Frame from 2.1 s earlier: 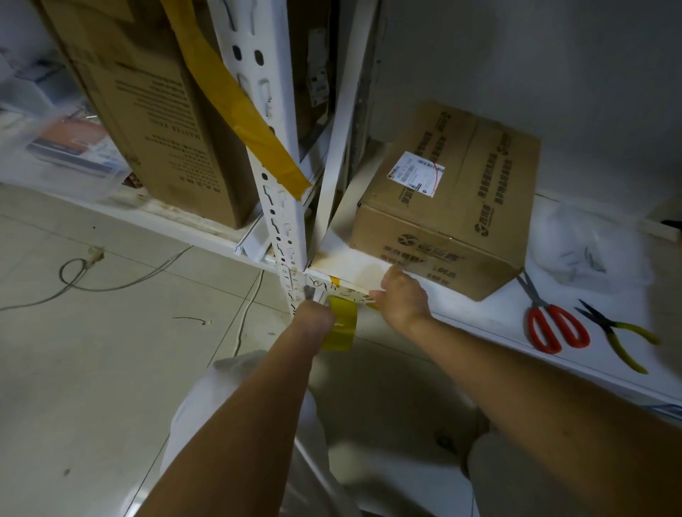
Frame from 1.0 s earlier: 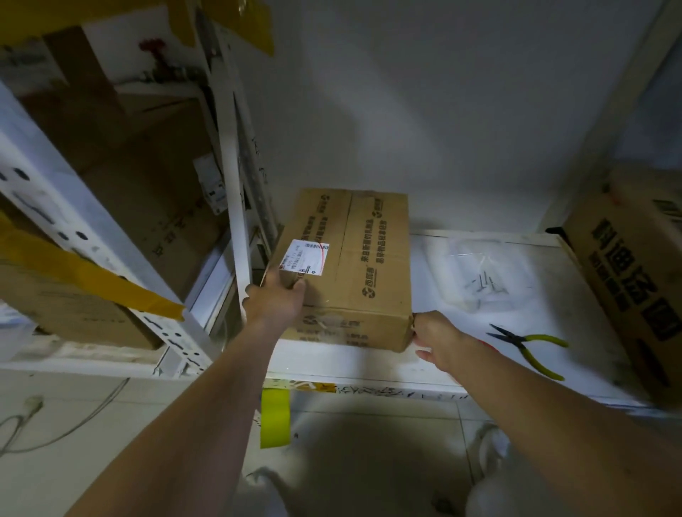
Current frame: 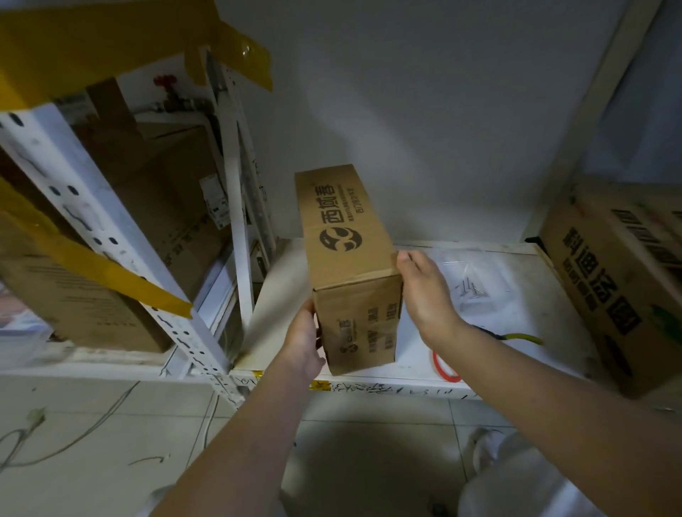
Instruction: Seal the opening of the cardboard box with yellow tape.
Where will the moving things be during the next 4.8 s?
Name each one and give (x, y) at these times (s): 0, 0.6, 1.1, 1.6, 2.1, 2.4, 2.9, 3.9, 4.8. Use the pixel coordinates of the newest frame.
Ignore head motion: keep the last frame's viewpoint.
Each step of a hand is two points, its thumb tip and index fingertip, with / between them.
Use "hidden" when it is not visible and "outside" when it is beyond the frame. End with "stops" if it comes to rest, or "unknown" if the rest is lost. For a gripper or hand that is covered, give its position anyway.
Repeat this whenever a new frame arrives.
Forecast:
small brown cardboard box: (350, 267) (353, 264) (325, 289) (351, 283) stops
yellow tape roll: (276, 418) (276, 418) (276, 418) (276, 418) (276, 418) (276, 418) (276, 418) (282, 425) (285, 407)
left hand: (319, 301)/(339, 309) (289, 285)/(308, 299) (265, 323)/(278, 326) (289, 305)/(297, 308) (258, 329)/(276, 333) (259, 376)/(254, 382) (279, 399)/(269, 388) (283, 389)/(281, 383) (293, 368)/(292, 368)
right hand: (405, 249)/(385, 262) (340, 277)/(332, 250) (398, 308)/(387, 287) (425, 309)/(415, 288) (437, 301)/(433, 279) (356, 321)/(354, 322) (314, 370)/(309, 368) (292, 358)/(293, 362) (287, 336)/(287, 335)

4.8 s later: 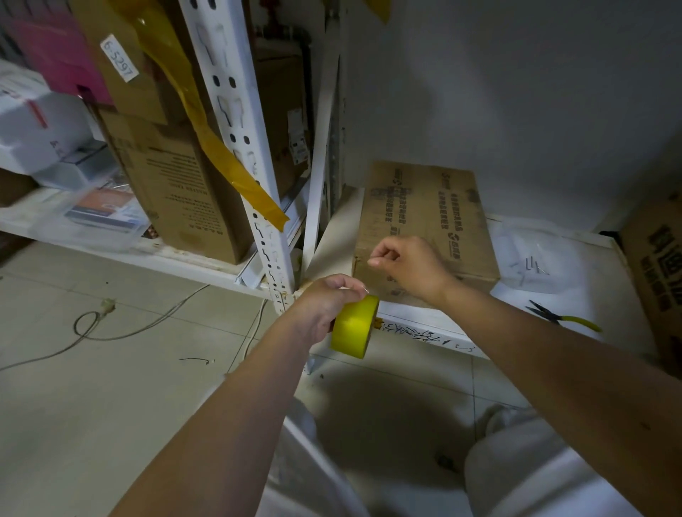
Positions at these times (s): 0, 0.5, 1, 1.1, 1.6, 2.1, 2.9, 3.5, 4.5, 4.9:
yellow tape roll: (354, 325) (376, 308) (363, 303) (365, 306) (368, 308) (368, 308) (364, 308) (366, 313) stops
left hand: (368, 293)/(368, 291) (388, 296)/(380, 289) (371, 273)/(355, 274) (375, 275)/(359, 276) (377, 279)/(363, 279) (377, 280)/(364, 280) (375, 280)/(361, 286) (374, 282)/(358, 287) (378, 292)/(365, 282) (383, 289)/(366, 283)
right hand: (367, 263)/(369, 263) (396, 243)/(396, 248) (365, 226)/(366, 231) (368, 227)/(368, 232) (363, 239)/(365, 240) (360, 239)/(375, 223) (353, 265)/(374, 246) (355, 268)/(374, 242) (349, 269)/(374, 240) (445, 247)/(449, 255)

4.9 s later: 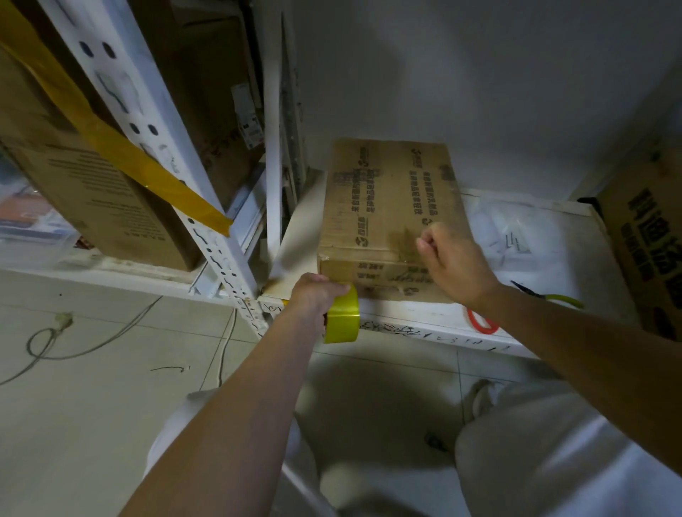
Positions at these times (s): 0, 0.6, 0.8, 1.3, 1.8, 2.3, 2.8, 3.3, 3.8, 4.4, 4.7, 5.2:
yellow tape roll: (341, 314) (341, 313) (340, 313) (337, 316) (331, 316) (329, 318) (325, 320) (319, 336) (331, 330) (329, 333) (327, 330) (323, 335)
red-handled scissors: (481, 321) (480, 304) (480, 306) (493, 228) (410, 292) (386, 289) (387, 291) (481, 325) (484, 303) (479, 303) stops
left hand: (355, 287)/(337, 281) (353, 286)/(336, 284) (351, 288)/(335, 286) (351, 290)/(347, 288) (347, 291)/(343, 285) (344, 294)/(343, 286) (347, 299)/(337, 285) (338, 311)/(326, 297) (351, 305)/(338, 292) (348, 305)/(336, 292) (346, 301)/(334, 289) (342, 306)/(330, 294)
right hand: (420, 237)/(424, 246) (483, 304)/(497, 299) (485, 310)/(496, 305) (467, 220)/(482, 233) (377, 298)/(406, 317) (360, 293)/(390, 307) (362, 302)/(397, 298) (461, 337)/(486, 330) (478, 310)/(495, 301) (349, 265)/(361, 230) (340, 265)/(350, 225) (319, 265)/(357, 249)

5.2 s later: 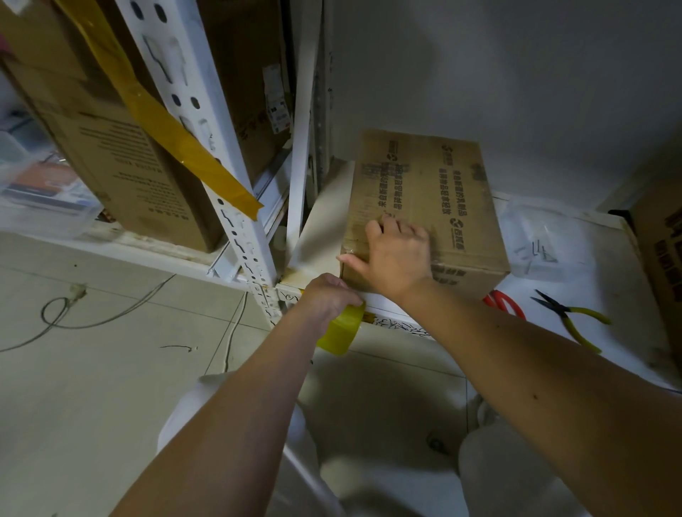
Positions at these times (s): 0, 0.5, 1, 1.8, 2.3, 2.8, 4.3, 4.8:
small brown cardboard box: (422, 211) (422, 211) (411, 220) (400, 218) (381, 216) (381, 217) (405, 225) (405, 225)
yellow tape roll: (341, 328) (343, 328) (382, 330) (388, 334) (339, 337) (346, 337) (431, 329) (444, 318)
left hand: (362, 300)/(351, 288) (365, 301)/(355, 288) (409, 306)/(400, 293) (415, 312)/(408, 296) (360, 305)/(346, 291) (367, 305)/(353, 289) (458, 317)/(452, 292) (465, 318)/(454, 289)
right hand: (343, 257)/(382, 244) (367, 236)/(380, 239) (481, 295)/(475, 249) (461, 290)/(458, 262) (411, 281)/(396, 249) (391, 289)/(397, 257) (451, 301)/(452, 302) (453, 278)/(459, 281)

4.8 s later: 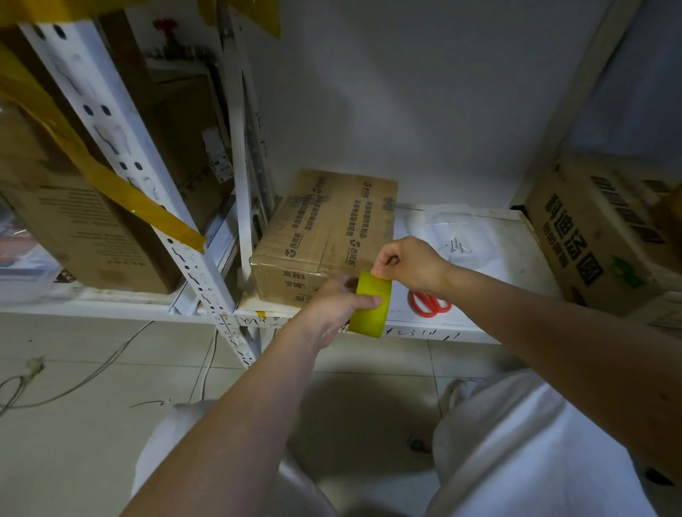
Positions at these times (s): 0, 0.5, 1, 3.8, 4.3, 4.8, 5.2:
yellow tape roll: (369, 305) (361, 323) (368, 332) (369, 342) stops
left hand: (383, 301)/(374, 281) (378, 287)/(364, 288) (383, 295)/(373, 294) (379, 312)/(366, 306) (370, 309)/(366, 303) (383, 317)/(370, 305) (392, 319)/(378, 310)
right hand: (370, 272)/(374, 273) (374, 251)/(377, 253) (376, 267)/(378, 266) (379, 294)/(382, 271) (359, 282)/(379, 271) (369, 299)/(385, 283) (376, 291)/(386, 274)

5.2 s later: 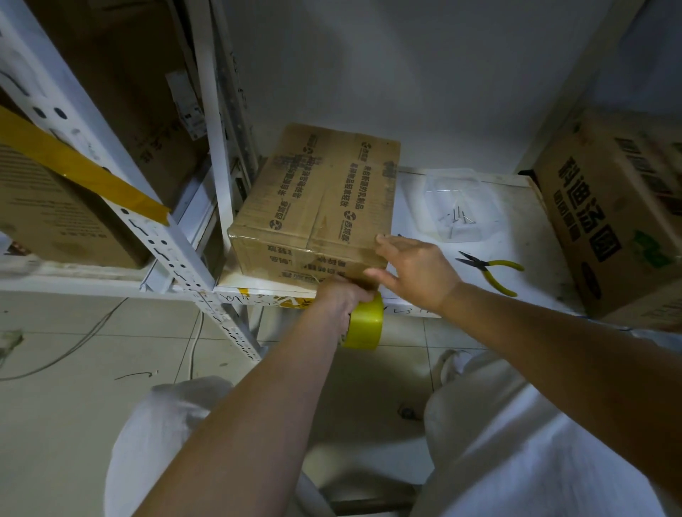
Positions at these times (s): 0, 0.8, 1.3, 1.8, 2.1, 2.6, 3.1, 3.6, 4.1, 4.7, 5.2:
yellow tape roll: (363, 321) (359, 320) (358, 320) (358, 319) (357, 319) (358, 319) (344, 328) (340, 318) (343, 321) (353, 321) (349, 323)
red-handled scissors: (436, 273) (425, 274) (450, 304) (417, 296) (415, 293) (415, 295) (426, 295) (438, 310) (444, 267) hidden hidden
left hand: (387, 300)/(372, 288) (371, 295)/(365, 287) (372, 296)/(367, 288) (371, 296)/(366, 288) (372, 297)/(367, 288) (372, 296)/(367, 288) (359, 304)/(355, 295) (355, 293)/(350, 286) (359, 297)/(353, 289) (368, 299)/(364, 290) (365, 299)/(361, 292)
right hand: (371, 268)/(382, 250) (428, 285)/(440, 274) (436, 315)/(445, 321) (403, 316)/(408, 309) (404, 307)/(404, 307) (397, 308)/(409, 306) (407, 308)/(427, 298) (415, 324)/(437, 330) (436, 274)/(465, 277) (378, 265)/(372, 231) (387, 295)/(377, 243)

